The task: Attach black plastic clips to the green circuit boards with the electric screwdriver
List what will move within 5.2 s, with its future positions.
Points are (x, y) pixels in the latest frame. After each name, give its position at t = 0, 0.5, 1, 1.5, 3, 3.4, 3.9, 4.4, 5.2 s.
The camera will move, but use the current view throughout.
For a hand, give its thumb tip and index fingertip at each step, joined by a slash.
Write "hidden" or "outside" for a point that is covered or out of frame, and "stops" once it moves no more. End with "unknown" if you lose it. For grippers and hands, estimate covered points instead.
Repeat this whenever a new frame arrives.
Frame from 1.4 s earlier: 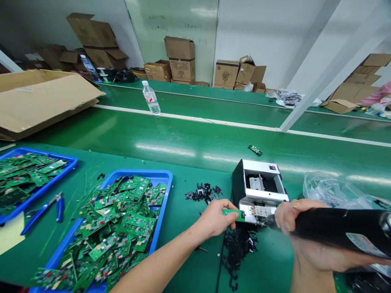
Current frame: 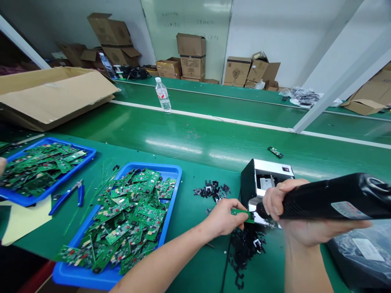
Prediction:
black electric screwdriver: (318, 201) (320, 205) (337, 212) (382, 241) (328, 225) (329, 228) (329, 230) (373, 245) (349, 252)
green circuit board: (243, 215) (242, 214) (242, 214) (242, 214) (243, 215) (242, 215) (243, 215) (244, 219) (248, 259)
left hand: (247, 216)/(247, 216) (247, 216)/(247, 215) (247, 216)/(246, 216) (247, 215)/(246, 216) (248, 216)/(246, 217) (247, 216)/(247, 217) (248, 216)/(246, 217) (248, 213)/(241, 218) (266, 262)/(263, 258)
right hand: (388, 233)/(279, 191) (381, 235)/(278, 187) outside/(292, 190) outside/(325, 214) outside/(290, 207) outside/(284, 210) outside/(282, 212) outside/(342, 211) outside/(318, 226)

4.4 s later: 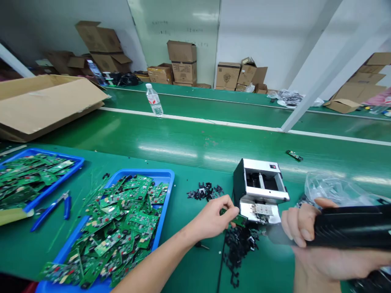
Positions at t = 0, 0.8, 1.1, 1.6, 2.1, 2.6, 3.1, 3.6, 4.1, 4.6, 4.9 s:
black electric screwdriver: (339, 228) (322, 238) (329, 242) (310, 230) (294, 231) stops
green circuit board: (236, 218) (242, 258) (244, 275) (234, 253) (234, 237) (231, 235) (241, 240) (242, 249) (244, 254) (244, 256) (243, 253)
black plastic clip: hidden hidden hidden hidden hidden (252, 247) (256, 249) (254, 251) (255, 258) hidden hidden
left hand: (240, 212)/(234, 218) (259, 259)/(256, 255) (257, 259)/(259, 264) (243, 234)/(238, 243) (233, 235)/(235, 234) (243, 232)/(243, 238) (254, 245)/(246, 249) (248, 251)/(249, 249) (251, 261)/(251, 254) (249, 261)/(254, 256) (249, 258)/(252, 253)
right hand: outside/(317, 201) (387, 276)/(301, 218) (383, 270)/(306, 224) (321, 214)/(304, 212) (293, 221)/(300, 216) (257, 250)/(253, 248) (260, 252)/(256, 250) (258, 252)/(255, 252) (258, 258)/(252, 259) (260, 260)/(253, 265) (259, 253)/(252, 259)

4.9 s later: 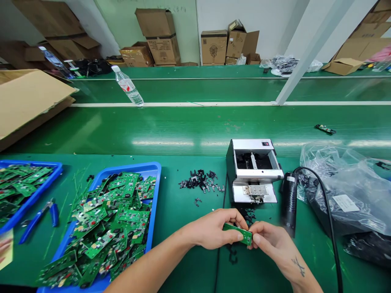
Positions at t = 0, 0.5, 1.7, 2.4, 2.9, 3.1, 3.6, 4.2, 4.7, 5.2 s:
black electric screwdriver: (289, 206) (289, 206) (289, 206) (355, 212) (329, 205) (325, 206) (302, 191) (292, 182) (290, 179) (321, 198)
green circuit board: (238, 234) (239, 232) (226, 202) stops
left hand: (244, 238)/(247, 232) (245, 235)/(246, 232) (231, 203)/(233, 200) (235, 197)/(230, 196) stops
right hand: (253, 232)/(248, 237) (251, 233)/(248, 238) (293, 202)/(296, 197) (386, 208)/(338, 192) outside/(298, 184) outside/(294, 187) (380, 219)/(285, 171) (383, 207)/(268, 161) (371, 205)/(252, 174) outside/(294, 180)

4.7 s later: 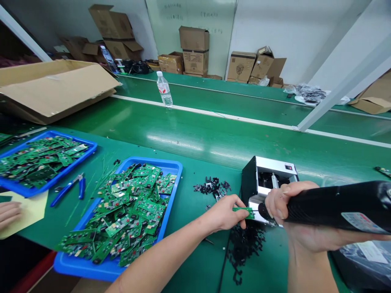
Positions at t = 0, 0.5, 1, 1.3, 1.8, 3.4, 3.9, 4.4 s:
black electric screwdriver: (324, 208) (352, 235) (351, 234) (346, 237) (333, 225) hidden hidden (312, 232)
green circuit board: (243, 212) (246, 213) (246, 213) (245, 213) (243, 213) (246, 169) stops
left hand: (248, 213)/(245, 212) (248, 213)/(244, 212) (248, 214)/(244, 212) (247, 214)/(245, 212) (248, 214)/(245, 211) (226, 181)/(221, 167) (220, 208)/(221, 194) (156, 180)/(159, 174)
right hand: outside/(285, 194) outside/(326, 209) outside/(310, 212) outside/(333, 214) outside/(308, 202) unknown

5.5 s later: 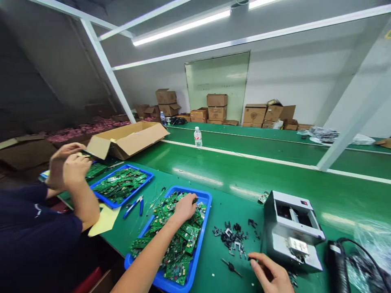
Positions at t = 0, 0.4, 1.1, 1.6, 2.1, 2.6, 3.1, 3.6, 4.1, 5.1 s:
black electric screwdriver: (338, 269) (338, 269) (338, 269) (338, 269) (338, 269) (338, 269) (338, 269) (363, 281) (353, 240) (315, 219)
green circuit board: (194, 201) (235, 230) (250, 238) (257, 260) (260, 272) (262, 274) (260, 259) (267, 244) (268, 245) (270, 247)
black plastic clip: hidden hidden hidden (270, 271) (272, 282) (274, 286) (271, 267) (277, 248) stops
left hand: (194, 203)/(197, 199) (239, 232)/(233, 226) (255, 234)/(251, 238) (264, 262)/(263, 263) (268, 273)/(267, 273) (268, 277)/(270, 281) (266, 259)/(266, 263) (273, 243)/(269, 245) (273, 244)/(269, 246) (274, 244)/(272, 249)
right hand: (251, 262)/(248, 260) (278, 272)/(267, 262) (268, 267)/(265, 260) (276, 275)/(266, 266) (275, 274)/(269, 291) (275, 275)/outside (325, 278)/(327, 277) (357, 278)/(354, 274) outside/(357, 241) (373, 261)/(317, 232)

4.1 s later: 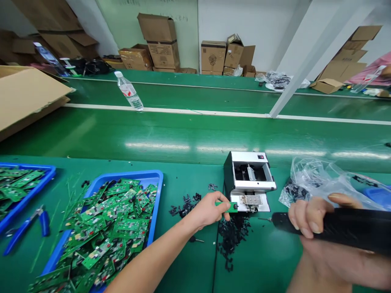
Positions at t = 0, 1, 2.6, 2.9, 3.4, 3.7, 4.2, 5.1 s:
black electric screwdriver: (336, 227) (301, 211) hidden (310, 221) (308, 230) (292, 227) (276, 230) (287, 221)
green circuit board: (227, 207) (229, 207) (230, 208) (230, 207) (230, 208) (230, 208) (230, 208) (215, 216)
left hand: (231, 205)/(228, 206) (232, 205)/(230, 208) (231, 206)/(230, 208) (231, 206)/(230, 209) (231, 207)/(231, 209) (231, 207)/(231, 208) (232, 207)/(231, 209) (223, 222)/(219, 217)
right hand: outside/(315, 199) (346, 237)/(275, 198) unknown

